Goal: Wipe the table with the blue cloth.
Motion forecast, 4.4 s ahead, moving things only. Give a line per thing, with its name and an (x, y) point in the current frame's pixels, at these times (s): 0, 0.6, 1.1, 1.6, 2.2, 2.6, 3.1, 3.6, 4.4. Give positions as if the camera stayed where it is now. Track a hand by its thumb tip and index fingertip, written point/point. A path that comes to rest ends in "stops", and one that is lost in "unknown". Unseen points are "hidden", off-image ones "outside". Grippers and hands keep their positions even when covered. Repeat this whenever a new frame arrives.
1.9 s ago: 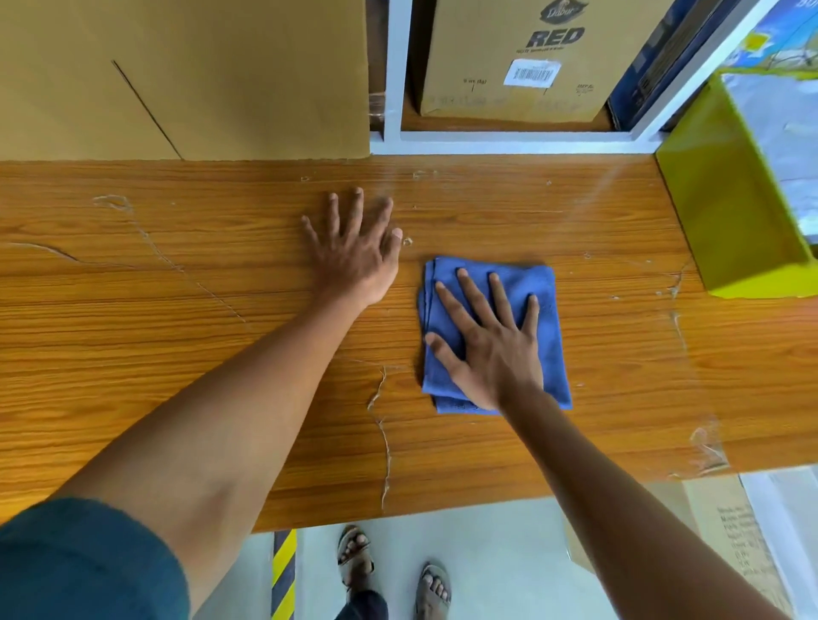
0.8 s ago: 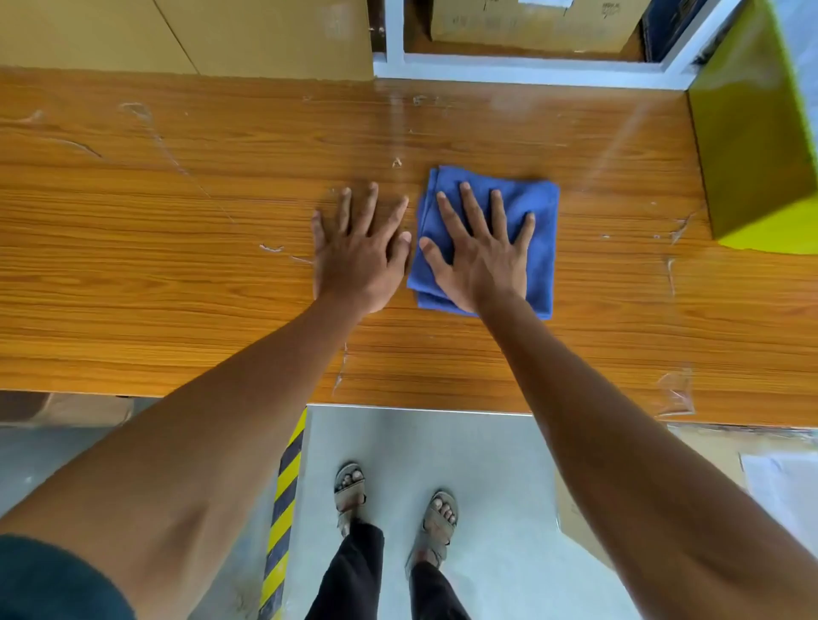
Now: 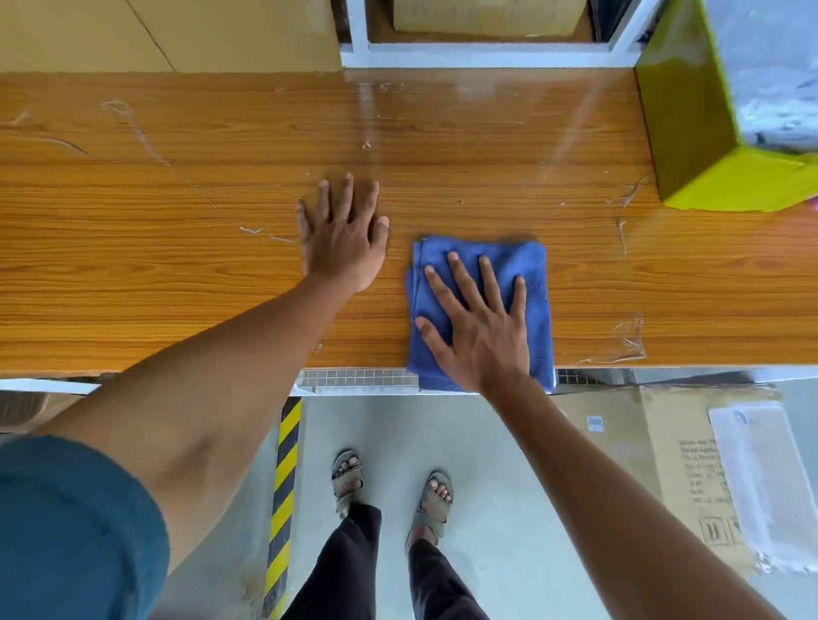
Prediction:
folded blue cloth: (481, 313) (515, 302) (511, 269) (507, 241) (503, 234) (495, 194) (484, 219) (477, 199) (476, 162)
left hand: (381, 216)/(371, 183) (423, 218)/(410, 183) (423, 218)/(411, 181) (423, 219)/(410, 182) (421, 218)/(409, 183) (415, 217)/(408, 182) (395, 173)/(392, 144) (394, 157)/(388, 126) (398, 154)/(386, 123)
right hand: (425, 319)/(438, 269) (462, 304)/(478, 256) (459, 272)/(476, 225) (456, 239)/(475, 196) (451, 232)/(469, 191) (444, 187)/(459, 152) (434, 214)/(450, 174) (431, 195)/(445, 156) (427, 159)/(438, 123)

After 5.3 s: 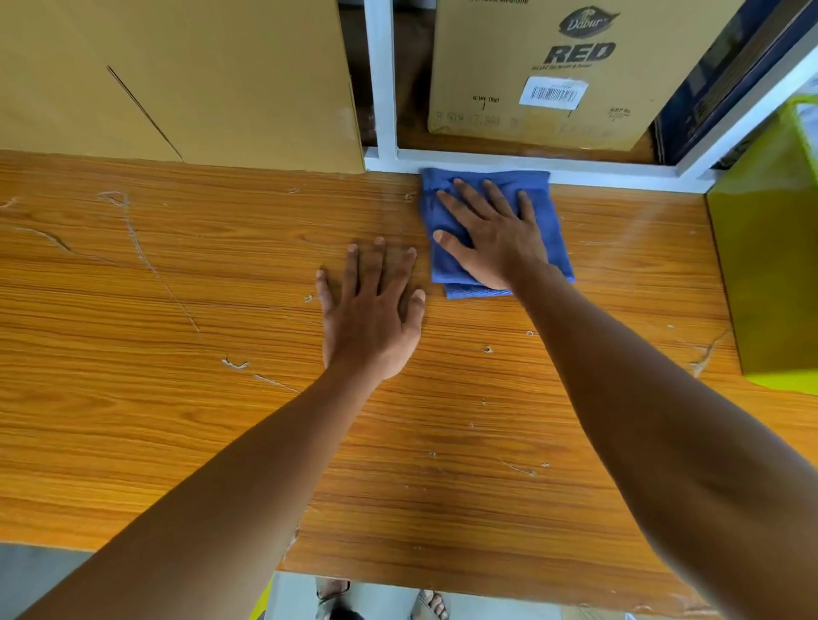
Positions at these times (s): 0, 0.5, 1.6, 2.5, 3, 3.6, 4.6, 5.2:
folded blue cloth: (495, 230) (491, 238) (512, 236) (538, 273) (564, 398) (589, 374) (573, 523) (581, 510)
left hand: (415, 287)/(404, 245) (413, 287)/(403, 242) (414, 289)/(405, 246) (416, 288)/(405, 246) (422, 301)/(409, 260) (485, 379)/(484, 334) stops
right hand: (441, 230)/(448, 189) (429, 235)/(439, 195) (462, 226)/(476, 193) (489, 252)/(516, 218) (509, 378)/(536, 331) (531, 357)/(554, 311) (504, 505)/(531, 441) (512, 502)/(531, 437)

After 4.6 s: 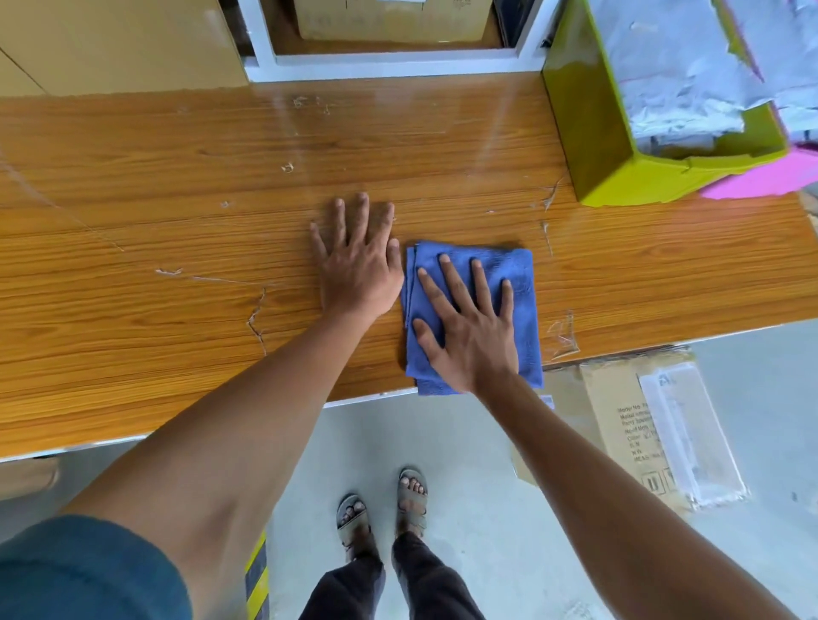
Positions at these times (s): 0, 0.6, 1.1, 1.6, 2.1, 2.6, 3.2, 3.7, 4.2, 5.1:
folded blue cloth: (472, 317) (477, 310) (491, 287) (514, 212) (537, 239) (538, 234) (533, 224) (548, 266) (553, 304) (512, 171)
left hand: (391, 240)/(384, 205) (392, 241)/(385, 207) (398, 239)/(384, 207) (438, 232)/(423, 199) (441, 232)/(424, 200) (442, 233)/(425, 200) (442, 233)/(424, 200) (442, 233)/(424, 202) (444, 234)/(426, 200) (434, 162)/(415, 133)
right hand: (423, 320)/(434, 272) (428, 317)/(434, 270) (449, 295)/(449, 252) (473, 219)/(470, 180) (491, 251)/(490, 206) (495, 241)/(498, 193) (489, 240)/(489, 190) (504, 280)/(503, 226) (505, 317)/(509, 261) (470, 171)/(480, 130)

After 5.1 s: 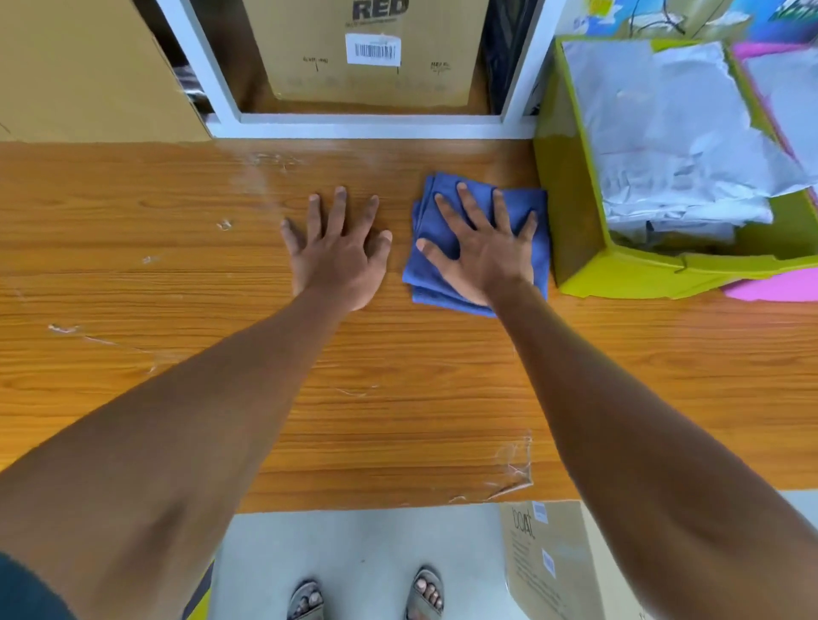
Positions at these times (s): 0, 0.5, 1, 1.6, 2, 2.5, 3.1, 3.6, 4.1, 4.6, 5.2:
folded blue cloth: (478, 245) (478, 251) (480, 270) (475, 191) (453, 198) (439, 194) (431, 197) (340, 194) (442, 179) (340, 207) (331, 292)
left hand: (382, 230)/(370, 197) (384, 226)/(370, 193) (383, 224)/(369, 190) (380, 221)/(369, 188) (377, 221)/(368, 187) (376, 217)/(364, 188) (310, 221)/(299, 191) (268, 217)/(249, 185) (268, 216)/(247, 185) (259, 203)/(231, 170) (342, 361)/(325, 284)
right hand: (423, 242)/(445, 198) (423, 250)/(446, 204) (426, 274)/(450, 222) (434, 177)/(467, 148) (414, 191)/(445, 159) (410, 184)/(431, 147) (396, 189)/(427, 152) (294, 192)/(337, 152) (411, 163)/(463, 140) (289, 202)/(332, 157) (365, 335)/(364, 300)

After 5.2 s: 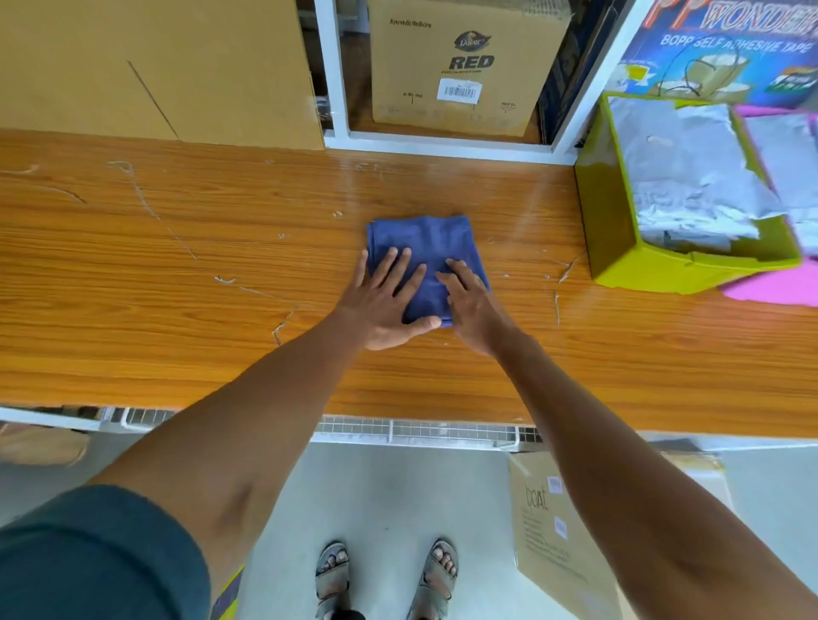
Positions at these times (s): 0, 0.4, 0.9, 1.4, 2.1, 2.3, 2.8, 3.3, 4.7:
folded blue cloth: (426, 268) (429, 329) (425, 390) (413, 508) (415, 457) (410, 456) (417, 456) (429, 451) (435, 460)
left hand: (437, 316)/(419, 263) (434, 434)/(428, 340) (365, 450)/(385, 445) (365, 463)/(353, 463) (392, 432)/(390, 412) (385, 429)/(369, 398) (384, 443)/(370, 434) (340, 429)/(382, 426) (370, 416)/(397, 446)
right hand: (448, 302)/(445, 278) (427, 434)/(443, 334) (467, 454)/(440, 419) (461, 468)/(460, 452) (469, 416)/(444, 407) (464, 422)/(448, 416) (467, 446)/(467, 403) (507, 430)/(508, 443) (517, 444)/(499, 456)

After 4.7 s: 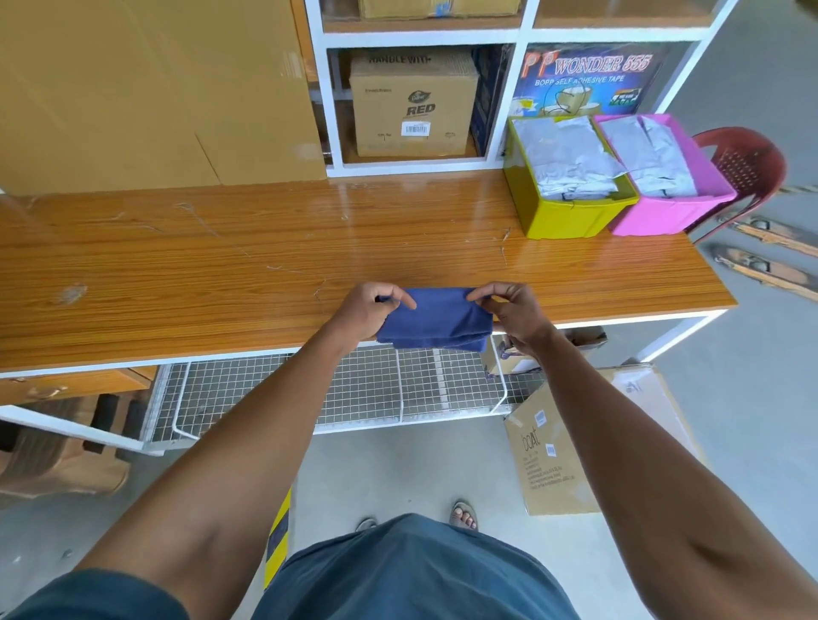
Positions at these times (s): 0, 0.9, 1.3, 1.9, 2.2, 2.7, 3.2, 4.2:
folded blue cloth: (435, 317) (506, 340) (597, 346) (677, 387) (694, 401) (672, 421) (657, 427) (661, 423)
left hand: (393, 301)/(412, 307) (470, 335)/(487, 325) (559, 334)/(577, 322) (647, 358)/(671, 359) (671, 372)/(694, 375) (650, 392)/(665, 395) (629, 394)/(647, 400) (639, 386)/(646, 390)
right hand: (480, 304)/(468, 301) (544, 354)/(537, 338) (629, 373)/(632, 357) (695, 431)/(705, 414) (704, 444)/(715, 432) (683, 459)/(687, 446) (660, 465)/(662, 455) (680, 450)/(687, 459)

